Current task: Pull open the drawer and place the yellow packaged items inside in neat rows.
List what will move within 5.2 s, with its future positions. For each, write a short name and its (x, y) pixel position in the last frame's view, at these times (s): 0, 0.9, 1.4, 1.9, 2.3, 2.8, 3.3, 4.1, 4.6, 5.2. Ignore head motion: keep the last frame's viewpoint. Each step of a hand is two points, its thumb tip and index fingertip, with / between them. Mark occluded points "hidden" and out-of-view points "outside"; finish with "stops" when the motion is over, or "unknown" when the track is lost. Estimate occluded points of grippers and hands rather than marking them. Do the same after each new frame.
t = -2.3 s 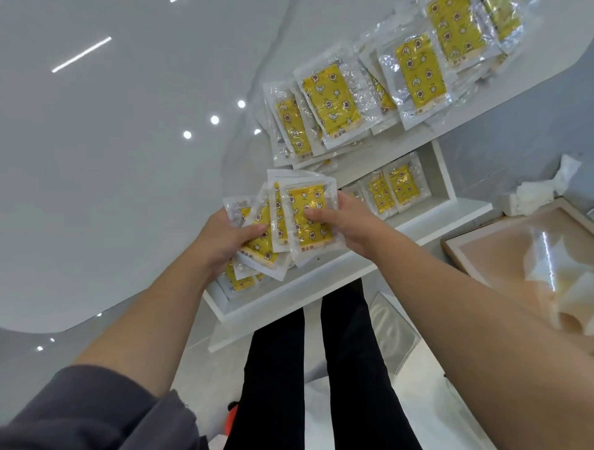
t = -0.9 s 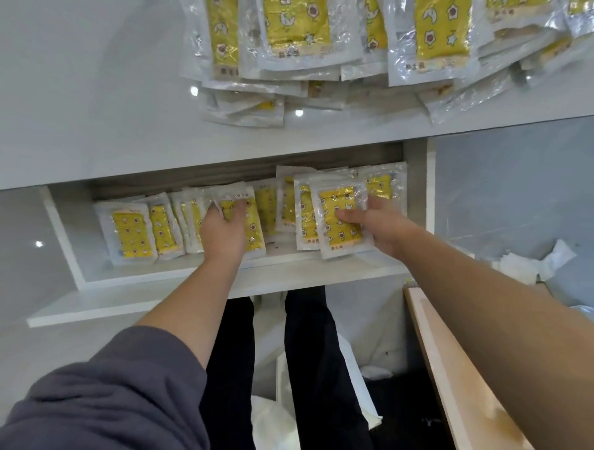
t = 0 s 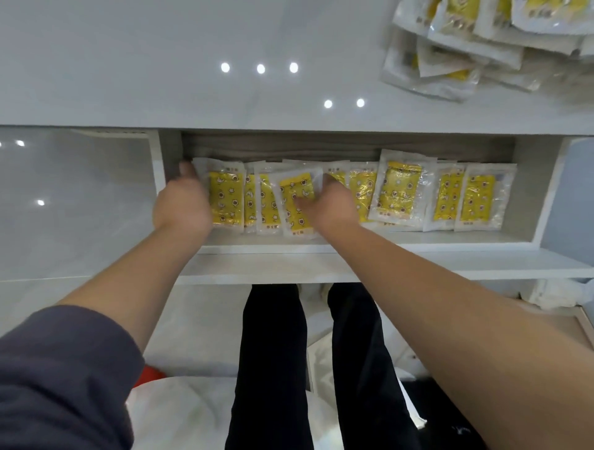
bunch of yellow packets: (297, 200) (355, 194) (355, 194) (355, 194) (355, 194) (355, 194) (355, 194) (355, 194) (355, 194) hidden
bunch of yellow packets: outside outside outside (398, 70) (368, 56) (306, 6) (219, 29) (308, 141) (378, 176) (368, 192)
bunch of yellow packets: outside outside outside (459, 68) (459, 72) outside outside (398, 154) (438, 194) (477, 195)
left hand: (188, 197)/(180, 169) (447, 55)/(431, 49) outside (495, 79)/(409, 76) (434, 81)/(398, 61) outside/(329, 1) (260, 22)/(242, 20) (334, 147)/(324, 141) (394, 184)/(373, 190) (373, 186)/(342, 172)
right hand: (296, 192)/(315, 182) (490, 141)/(475, 143) (526, 140)/(516, 136) (547, 88)/(488, 114) (477, 67)/(467, 61) outside (403, 1)/outside (410, 148)/(399, 138) (451, 193)/(452, 186) (498, 208)/(503, 182)

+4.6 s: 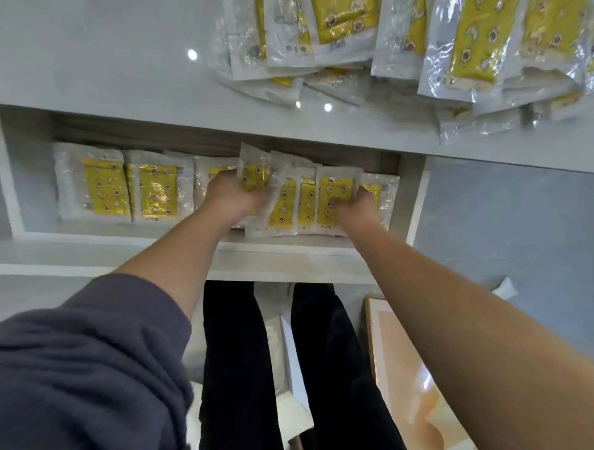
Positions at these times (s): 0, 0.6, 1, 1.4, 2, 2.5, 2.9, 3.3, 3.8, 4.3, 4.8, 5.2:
bunch of yellow packets: (255, 176) (244, 192) (191, 192) (178, 184) (178, 184) (178, 184) (178, 184) (178, 184) (178, 184) (178, 184) hidden hidden
bunch of yellow packets: (329, 199) (363, 204) (318, 203) (318, 206) (318, 206) (318, 206) (318, 206) (318, 206) (318, 206) hidden hidden hidden
bunch of yellow packets: (478, 39) (478, 39) (478, 39) (478, 39) (460, 37) (443, 17) (411, 30) (404, 31) (231, 158) (242, 197) (97, 194) (95, 184)
bunch of yellow packets: (554, 26) (554, 26) (554, 26) (554, 26) (542, 4) outside outside (482, 4) (351, 139) (300, 199) (281, 188) (143, 191)
left hand: (273, 186)/(258, 191) (249, 187)/(225, 170) (199, 194)/(155, 186) (309, 123)/(304, 127) (465, 18)/(398, 22) outside (411, 24)/(368, 14) (400, 30)/(364, 17) (213, 164)/(206, 152) (236, 190)/(192, 177) (99, 204)/(92, 209) (69, 203)/(49, 196)
right hand: (335, 199)/(341, 193) (375, 217)/(385, 193) (327, 207)/(326, 189) (408, 162)/(401, 146) (547, 20)/outside (555, 24)/(573, 8) outside (469, 10)/(454, 17) (364, 157)/(351, 139) (307, 199)/(337, 197) (290, 199)/(289, 206) (160, 198)/(162, 202)

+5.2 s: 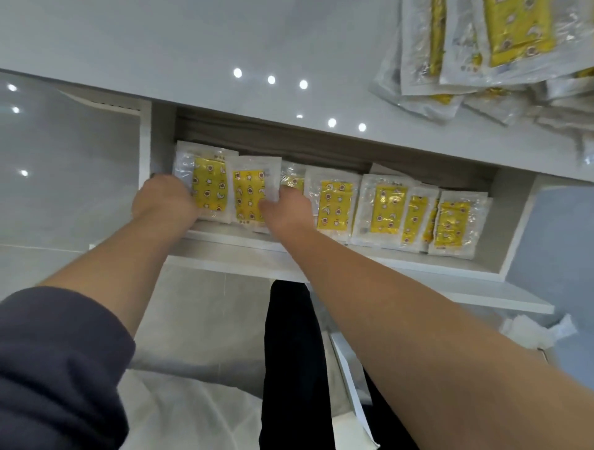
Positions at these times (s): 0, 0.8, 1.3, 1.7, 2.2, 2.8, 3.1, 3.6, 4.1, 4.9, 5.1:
bunch of yellow packets: (518, 23) (518, 23) (496, 3) outside (296, 10) (269, 42) (281, 175) (280, 198) (302, 198) (315, 199) (315, 199)
bunch of yellow packets: hidden hidden hidden outside outside outside (391, 156) (365, 196) (446, 219) (417, 221) (417, 221)
left hand: (182, 199)/(163, 191) (378, 152)/(377, 155) outside/(449, 19) outside (305, 8)/outside (279, 29)/(264, 31) (289, 178)/(292, 165) (282, 195)/(275, 201) (307, 199)/(301, 209) (477, 190)/(478, 202) (496, 131)/(475, 130)
right hand: (266, 200)/(268, 205) (414, 184)/(411, 205) (536, 50)/(532, 16) (488, 49)/(486, 15) (420, 19)/(443, 22) (415, 37)/(441, 29) (424, 193)/(419, 189) (385, 219)/(376, 228) (459, 257)/(454, 259) (559, 237)/(543, 246) (569, 215)/(549, 223)

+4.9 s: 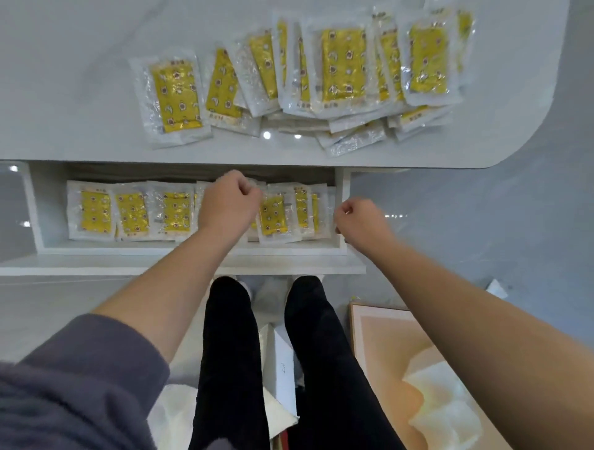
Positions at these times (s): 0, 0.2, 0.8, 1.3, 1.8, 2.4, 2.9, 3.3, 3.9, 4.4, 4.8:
bunch of yellow packets: (175, 96) (175, 96) (157, 63) (304, 50) (317, 46) (263, 70) (246, 116) (228, 218) (228, 207) (222, 212) (225, 212)
bunch of yellow packets: (429, 59) (429, 59) (429, 59) (426, 55) (437, 49) (347, 40) (321, 54) (326, 165) (319, 213) (316, 213) (313, 215)
left hand: (254, 185)/(251, 194) (217, 145)/(209, 146) (166, 73)/(162, 84) (303, 65)/(278, 83) (317, 74)/(307, 66) (283, 80)/(274, 70) (258, 125)/(250, 113) (233, 221)/(226, 215) (230, 215)/(220, 225) (222, 215)/(197, 188) (246, 204)/(243, 182)
right hand: (341, 211)/(335, 219) (317, 193)/(312, 201) (359, 129)/(351, 126) (421, 69)/(458, 57) (444, 55)/(451, 58) (367, 47)/(378, 47) (342, 67)/(345, 67) (331, 178)/(330, 165) (322, 222)/(326, 222) (321, 223)/(324, 203) (292, 206)/(300, 180)

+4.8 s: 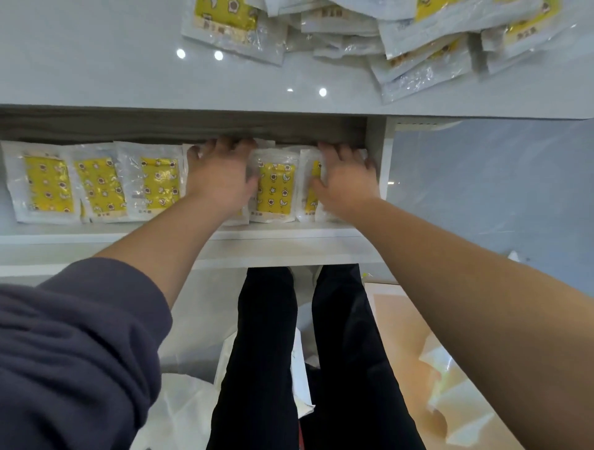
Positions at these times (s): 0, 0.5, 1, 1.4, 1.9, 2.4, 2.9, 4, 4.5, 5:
bunch of yellow packets: outside outside outside outside outside outside outside (274, 23) (167, 196) (145, 181)
bunch of yellow packets: outside outside outside outside outside outside outside outside (332, 182) (280, 180)
left hand: (254, 172)/(250, 143) (265, 173)/(270, 141) (348, 12)/(350, 29) outside outside outside outside outside (173, 176)/(136, 169) (147, 168)/(110, 158)
right hand: (314, 174)/(323, 141) (312, 172)/(311, 143) (411, 69)/(386, 70) outside outside outside outside outside (324, 182)/(326, 173) (280, 183)/(298, 161)

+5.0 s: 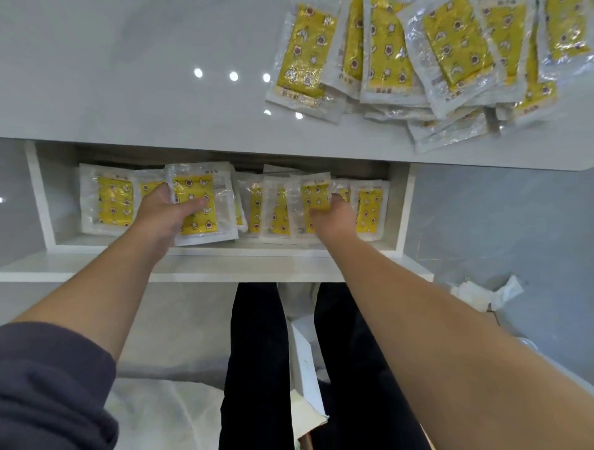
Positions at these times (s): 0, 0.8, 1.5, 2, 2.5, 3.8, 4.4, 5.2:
bunch of yellow packets: (200, 203) (268, 226) (116, 207) (113, 205) (107, 204) stops
bunch of yellow packets: (313, 206) (298, 213) stops
left hand: (208, 194)/(171, 182) (286, 221)/(258, 202) (107, 202)/(89, 199) (131, 202)/(127, 158) (219, 185)/(221, 151) (298, 177)/(288, 161) (288, 163)/(285, 172) (357, 91)/(346, 88)
right hand: (317, 210)/(331, 191) (295, 220)/(294, 228) (181, 210)/(186, 206) (169, 200)/(171, 162) (258, 177)/(263, 155) (331, 186)/(339, 169) (323, 169)/(318, 173) (398, 146)/(383, 145)

